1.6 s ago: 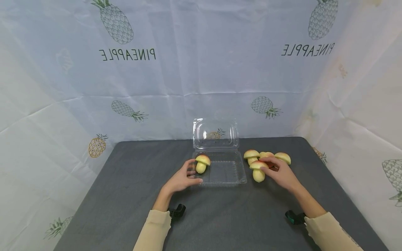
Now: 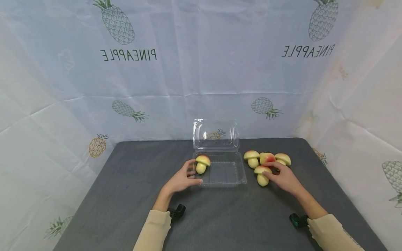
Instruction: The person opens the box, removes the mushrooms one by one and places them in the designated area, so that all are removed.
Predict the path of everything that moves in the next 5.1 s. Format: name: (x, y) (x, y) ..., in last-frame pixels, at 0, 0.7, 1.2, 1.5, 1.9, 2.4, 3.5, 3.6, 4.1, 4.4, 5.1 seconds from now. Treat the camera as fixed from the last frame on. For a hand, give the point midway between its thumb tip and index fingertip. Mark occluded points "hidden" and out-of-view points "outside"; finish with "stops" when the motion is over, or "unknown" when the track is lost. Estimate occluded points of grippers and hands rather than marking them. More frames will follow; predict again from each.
right hand: (265, 170) (265, 169) (261, 168) (257, 168) (250, 168) (239, 167) (216, 157) (215, 156) (210, 155) (206, 156) (202, 159)

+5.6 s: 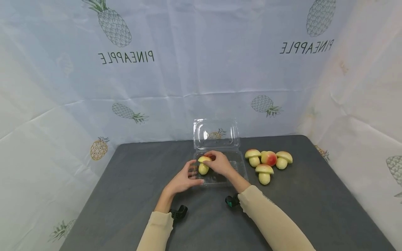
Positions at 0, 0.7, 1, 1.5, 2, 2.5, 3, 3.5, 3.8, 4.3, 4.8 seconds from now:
yellow toy mushroom with reddish cap: (204, 165) (206, 163) (208, 164) (213, 166) (220, 167) (229, 170) (240, 173) (247, 171) (251, 171) (260, 169) (270, 169)
right hand: (203, 160) (205, 159) (208, 159) (213, 161) (219, 162) (228, 166) (241, 169) (249, 168) (254, 167) (265, 166) (274, 164)

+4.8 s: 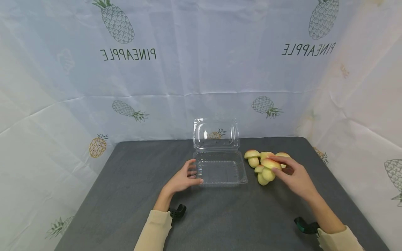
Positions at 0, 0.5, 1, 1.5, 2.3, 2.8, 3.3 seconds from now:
yellow toy mushroom with reddish cap: (269, 169) (278, 169) (281, 171) (282, 174) stops
right hand: (274, 165) (282, 165) (286, 167) (286, 169) (283, 172) stops

